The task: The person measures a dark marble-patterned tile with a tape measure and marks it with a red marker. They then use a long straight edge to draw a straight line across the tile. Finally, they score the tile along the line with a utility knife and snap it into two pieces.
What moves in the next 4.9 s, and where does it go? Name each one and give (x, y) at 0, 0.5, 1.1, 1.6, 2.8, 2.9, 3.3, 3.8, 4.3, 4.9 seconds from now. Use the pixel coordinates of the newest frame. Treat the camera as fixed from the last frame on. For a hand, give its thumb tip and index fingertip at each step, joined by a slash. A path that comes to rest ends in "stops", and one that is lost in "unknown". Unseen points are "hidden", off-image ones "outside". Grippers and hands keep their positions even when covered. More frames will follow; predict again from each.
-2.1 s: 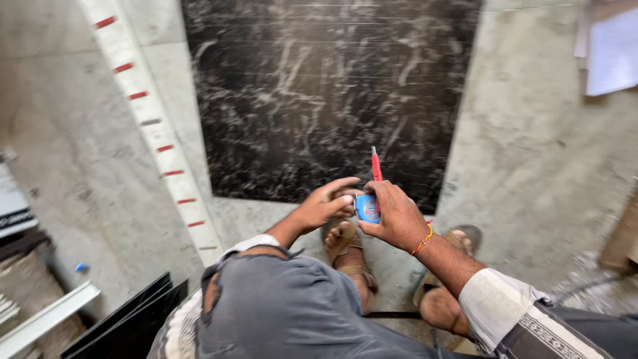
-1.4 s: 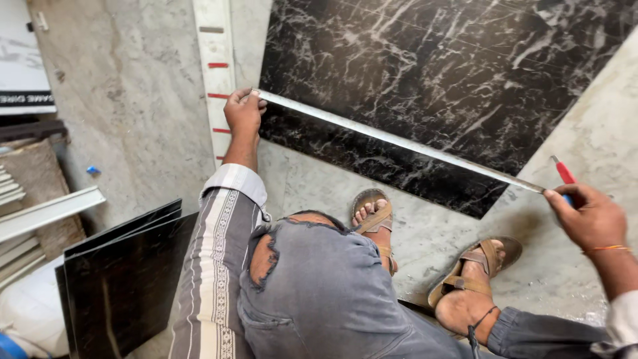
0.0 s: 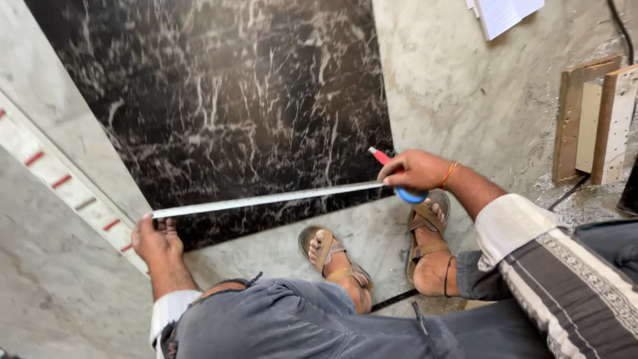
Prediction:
blue and white tape measure: (410, 193) (384, 217) (448, 150) (448, 151) (246, 158) (183, 149) (166, 143) (178, 149) (156, 87) (94, 50)
red utility knife: (381, 157) (382, 175) (459, 150) (461, 151) (348, 66) (353, 50) outside outside outside outside
left hand: (144, 212)/(141, 213) (292, 167)/(295, 164) (282, 165)/(285, 168) (280, 163)/(284, 166) (253, 158)/(255, 154) (194, 139)/(192, 141) (170, 127)/(180, 140) (178, 132)/(186, 147) (151, 77)/(166, 91) (68, 15)/(90, 37)
right hand: (389, 184)/(383, 182) (374, 198)/(370, 199) (463, 131)/(457, 129) (461, 132)/(454, 132) (330, 98)/(326, 92) (335, 77)/(332, 53) outside outside outside outside

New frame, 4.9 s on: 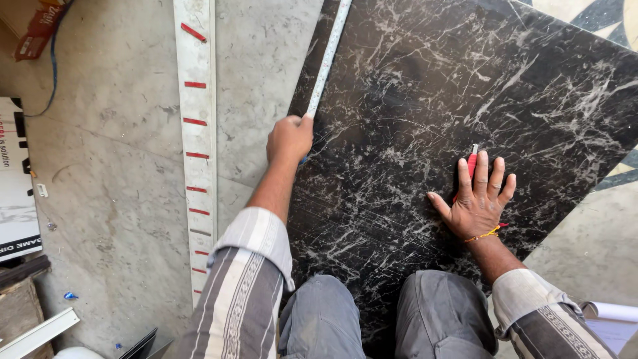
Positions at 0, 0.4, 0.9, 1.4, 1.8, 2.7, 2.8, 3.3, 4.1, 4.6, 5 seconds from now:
blue and white tape measure: (302, 145) (262, 235) (260, 246) (263, 249) (264, 250) (267, 252) (267, 253) (267, 251) (259, 264) (251, 282) (250, 283)
red utility knife: (473, 163) (480, 158) (460, 162) (341, 132) (323, 128) (327, 129) (327, 129) (324, 127) (460, 251) (328, 231) (332, 226)
left hand: (307, 118)/(305, 129) (267, 225)/(262, 224) (264, 237)/(259, 237) (268, 240)/(261, 241) (270, 242)/(262, 242) (271, 242)/(265, 243) (270, 242)/(264, 243) (270, 242)/(265, 242) (262, 256)/(258, 257) (253, 273)/(249, 273) (251, 272)/(247, 273)
right hand: (429, 195)/(463, 161) (442, 185)/(471, 154) (460, 178)/(469, 169) (343, 140)/(353, 142) (322, 134)/(338, 132) (328, 135)/(342, 131) (329, 136)/(341, 131) (329, 133)/(344, 130) (455, 263)/(468, 261) (324, 243)/(338, 234) (327, 240)/(344, 228)

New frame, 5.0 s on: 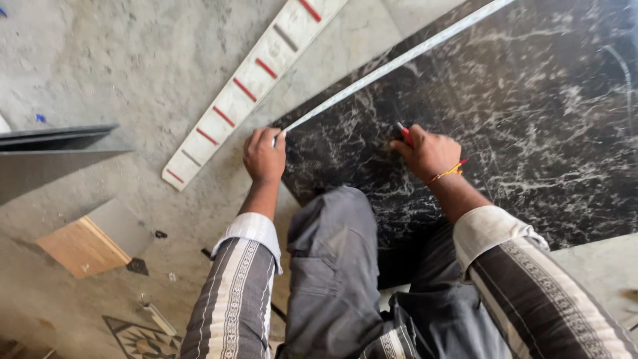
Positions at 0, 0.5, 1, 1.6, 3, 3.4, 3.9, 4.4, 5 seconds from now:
blue and white tape measure: (275, 141) (286, 138) (292, 136) (296, 135) (381, 225) (418, 253) (422, 275) (356, 310) (344, 271)
red utility knife: (406, 134) (368, 124) (356, 112) (357, 111) (404, 238) (447, 258) (441, 271) (374, 306) (362, 271)
left hand: (283, 130)/(278, 129) (290, 132)/(285, 132) (295, 134)/(288, 134) (295, 134)/(289, 135) (386, 220)/(380, 217) (444, 231)/(432, 223) (464, 207)/(508, 154) (462, 205)/(507, 151) (472, 188)/(527, 139)
right hand: (392, 144)/(415, 143) (365, 127)/(378, 134) (352, 117)/(365, 123) (354, 117)/(368, 123) (393, 232)/(388, 225) (439, 248)/(436, 245) (439, 261)/(433, 258) (373, 299)/(365, 295) (362, 263)/(356, 263)

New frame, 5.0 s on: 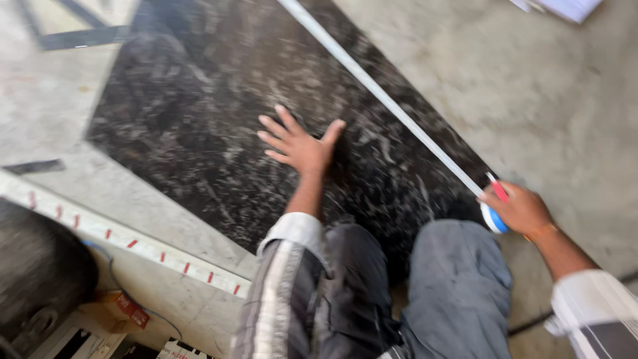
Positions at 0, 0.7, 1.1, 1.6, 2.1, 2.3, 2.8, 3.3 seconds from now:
blue and white tape measure: (493, 217) (494, 240) (483, 232) (489, 235) stops
red utility knife: (498, 189) (504, 206) (489, 197) (457, 169) stops
left hand: (341, 125)/(277, 112) (456, 217)/(478, 200) (458, 217)/(478, 202) (456, 230)/(485, 206) (460, 229)/(487, 207) (460, 229)/(488, 207) (463, 224)/(489, 207) (462, 220)/(488, 208)
right hand: (481, 196)/(488, 195) (480, 212)/(503, 215) (486, 201)/(491, 198) (460, 174)/(480, 168) (463, 173)/(485, 167) stops

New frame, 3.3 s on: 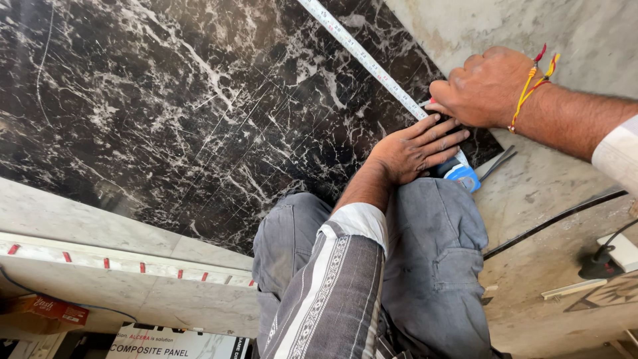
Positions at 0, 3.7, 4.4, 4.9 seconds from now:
blue and white tape measure: (463, 178) (451, 173) (462, 176) (516, 178)
red utility knife: (431, 102) outside (482, 161) (483, 147)
left hand: (431, 161)/(460, 145) (451, 163)/(472, 151) (437, 154)/(461, 139) (285, 56)/(293, 28)
right hand: (435, 107)/(465, 95) outside (459, 174)/(477, 149) (447, 167)/(456, 148)

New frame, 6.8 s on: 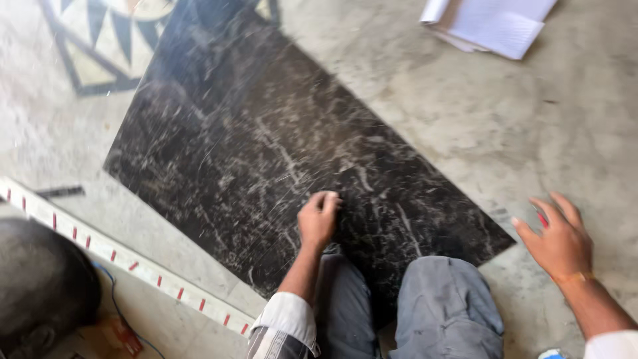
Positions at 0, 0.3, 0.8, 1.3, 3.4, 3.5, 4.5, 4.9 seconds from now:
red utility knife: (542, 219) (365, 130) (317, 82) (300, 80) (247, 249) (277, 215) (384, 79) (359, 99)
long white straight edge with red stripes: (125, 261) (125, 261) (125, 261) (125, 261) outside outside (270, 254) (277, 215)
left hand: (330, 198)/(328, 198) (259, 231)/(222, 255) (280, 225)/(246, 252) (275, 218)/(244, 244) outside outside (279, 251)/(278, 245) (248, 254)/(251, 245)
right hand: (513, 222)/(531, 200) (366, 151)/(357, 107) (321, 120)/(310, 40) (303, 118)/(291, 32) (242, 271)/(194, 221) (270, 238)/(231, 187) (402, 107)/(362, 68) (377, 113)/(340, 88)

